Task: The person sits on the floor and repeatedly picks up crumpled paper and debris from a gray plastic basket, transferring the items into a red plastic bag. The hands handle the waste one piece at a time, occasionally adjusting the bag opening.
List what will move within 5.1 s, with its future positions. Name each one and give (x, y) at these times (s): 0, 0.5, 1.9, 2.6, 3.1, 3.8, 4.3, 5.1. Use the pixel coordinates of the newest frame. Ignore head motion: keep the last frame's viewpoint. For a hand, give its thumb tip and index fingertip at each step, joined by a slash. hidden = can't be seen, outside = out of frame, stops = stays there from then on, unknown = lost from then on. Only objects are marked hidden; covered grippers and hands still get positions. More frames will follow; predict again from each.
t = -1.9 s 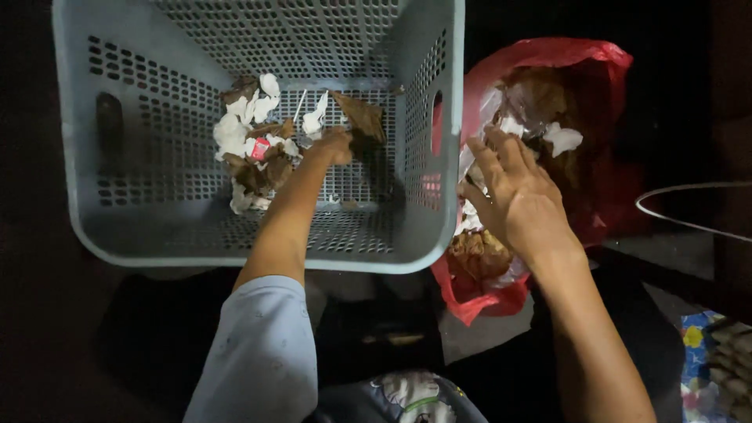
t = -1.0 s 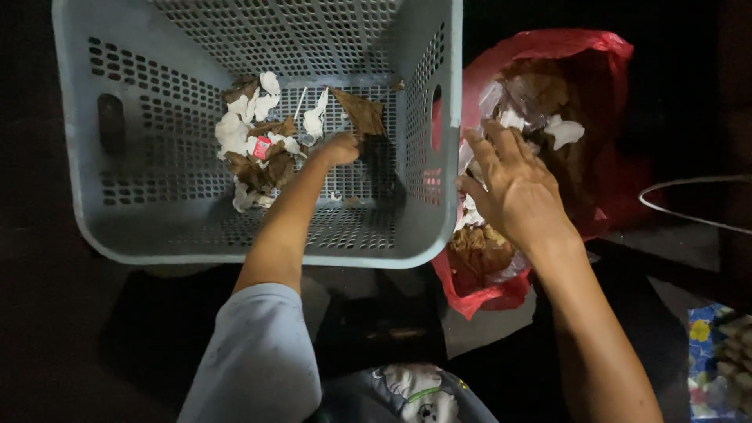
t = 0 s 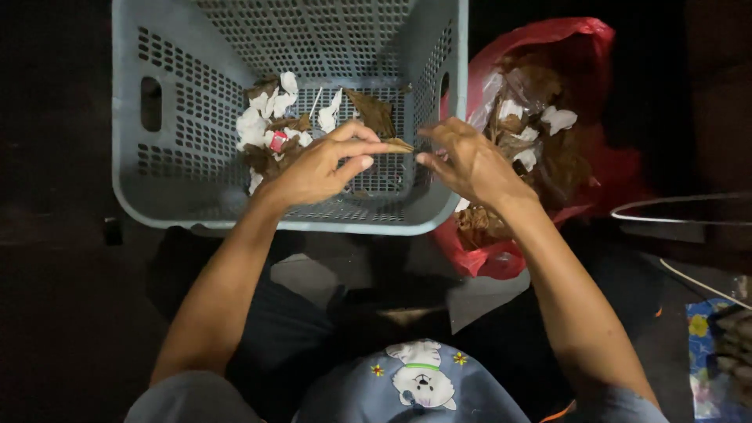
left hand: (369, 162)/(384, 150) (372, 156)/(389, 146) (356, 120)/(348, 65) (344, 111)/(334, 59) (342, 112)/(331, 60) (344, 118)/(335, 68) (333, 112)/(324, 70) (336, 140)/(335, 124)
right hand: (422, 162)/(422, 138) (417, 153)/(413, 142) (579, 121)/(581, 122) (514, 124)/(524, 116) (505, 120)/(508, 119) (503, 124)/(499, 116) (498, 126)/(494, 120) (481, 139)/(489, 135)

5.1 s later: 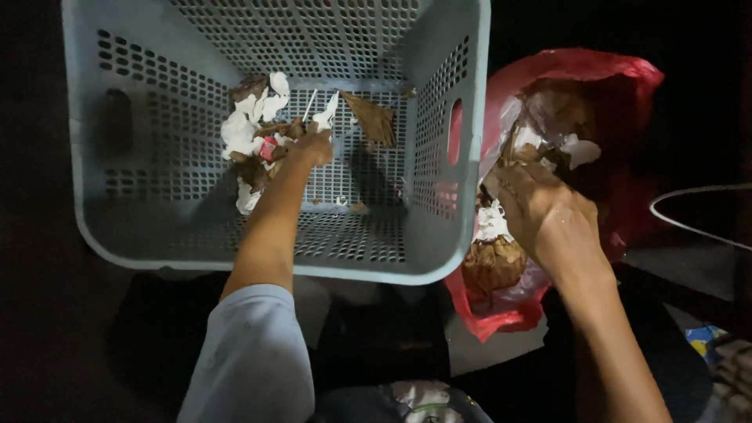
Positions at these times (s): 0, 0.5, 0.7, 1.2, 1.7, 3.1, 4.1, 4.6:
twisted white tissue: (325, 115) (324, 115) (327, 118) (365, 108) (410, 202) (451, 209) (552, 198) (501, 268)
left hand: (332, 150)/(330, 130) (327, 146)/(324, 131) (333, 134)/(318, 122) (347, 126)/(354, 118) (366, 209)/(383, 186) (381, 208)/(395, 160) (346, 165)/(333, 107) (347, 169)/(339, 109)
right hand: (497, 191)/(504, 182) (488, 195)/(496, 179) (485, 196)/(489, 178) (481, 191)/(480, 171) (469, 200)/(471, 168) (457, 203)/(459, 184) (553, 196)/(578, 181) (519, 269)/(515, 245)

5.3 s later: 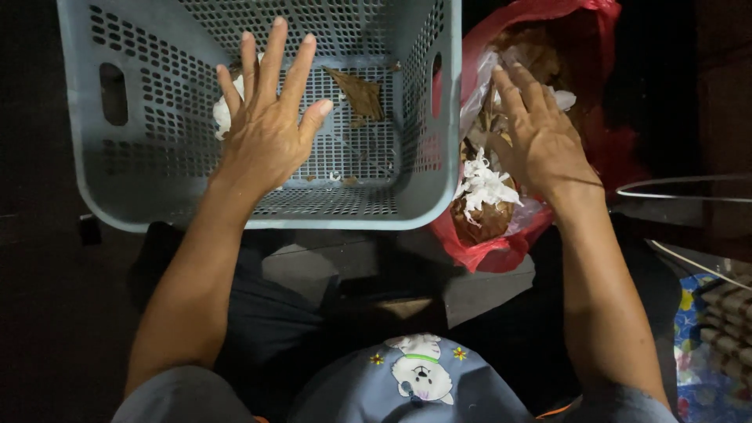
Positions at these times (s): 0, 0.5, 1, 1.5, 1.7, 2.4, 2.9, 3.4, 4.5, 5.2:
folded brown leaf strip: hidden hidden hidden hidden hidden (360, 106) (369, 102) (380, 133) (410, 130) hidden
left hand: (327, 104)/(311, 44) (327, 109)/(315, 51) (348, 122)/(349, 96) (365, 128)/(368, 109) (367, 120)/(374, 92) (374, 117)/(373, 105) (363, 94)/(370, 91) (367, 135)/(390, 120) (387, 139)/(414, 105) (333, 93)/(320, 39)
right hand: (485, 137)/(497, 68) (487, 138)/(496, 70) (479, 138)/(485, 82) (480, 153)/(483, 95) (474, 160)/(477, 107) (465, 153)/(459, 110) (466, 148)/(461, 106) (444, 145)/(441, 115) (416, 138)/(423, 132) (521, 122)/(523, 124)

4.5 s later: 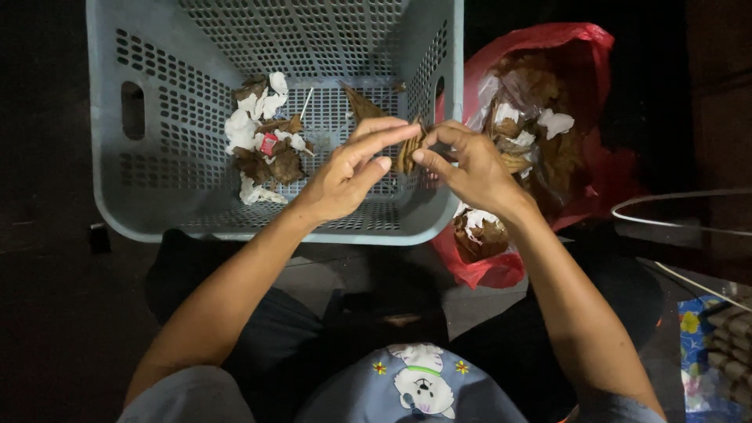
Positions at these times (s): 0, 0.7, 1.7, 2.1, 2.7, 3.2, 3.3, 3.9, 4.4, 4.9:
left hand: (388, 159)/(413, 127) (337, 115)/(326, 66) (341, 119)/(329, 68) (341, 119)/(330, 69) (356, 135)/(351, 94) (376, 145)/(378, 134) (380, 155)/(382, 153) (364, 173)/(369, 170) stops
right hand: (416, 158)/(423, 152) (518, 144)/(520, 146) (506, 143)/(529, 96) (500, 138)/(528, 79) (492, 147)/(513, 86) (479, 147)/(494, 93) (490, 128)/(493, 94) (534, 173)/(487, 107) (477, 149)/(483, 105) (469, 153)/(478, 112)

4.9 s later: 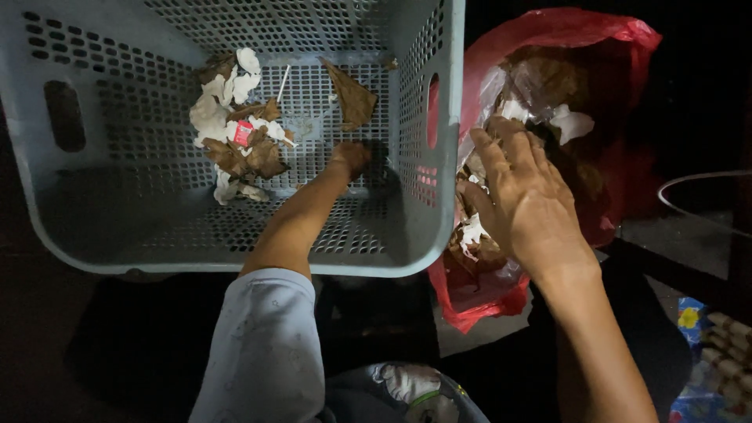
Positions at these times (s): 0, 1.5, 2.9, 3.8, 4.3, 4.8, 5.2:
left hand: (355, 165)/(362, 159) (402, 209)/(401, 192) (298, 152)/(295, 127) (243, 131)/(235, 103) (320, 155)/(321, 127) (354, 125)/(348, 107) (352, 115)/(353, 111)
right hand: (464, 182)/(478, 128) (396, 211)/(400, 199) (530, 150)/(546, 96) (500, 153)/(514, 111) (500, 157)/(511, 120) (488, 170)/(496, 138) (478, 175)/(490, 141)

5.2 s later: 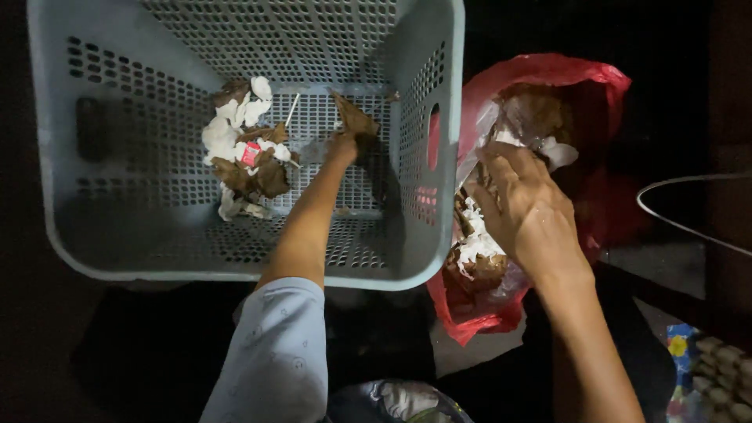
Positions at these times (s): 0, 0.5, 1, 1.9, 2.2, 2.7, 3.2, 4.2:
large triangular brown leaf: (355, 118) (355, 118) (356, 113) (377, 116) (374, 116) (365, 115) (382, 135) (446, 156)
left hand: (354, 141)/(355, 138) (358, 147)/(349, 136) (359, 137)/(355, 135) (373, 135)/(369, 132) (388, 132)/(373, 134) (366, 129)/(367, 131) (358, 154)/(373, 144) (330, 181)/(303, 127)
right hand: (474, 193)/(486, 163) (472, 187)/(480, 158) (473, 192)/(479, 162) (466, 192)/(471, 161) (466, 193)/(469, 166) (461, 192)/(465, 164) (462, 197)/(464, 166) (464, 176)/(467, 179)

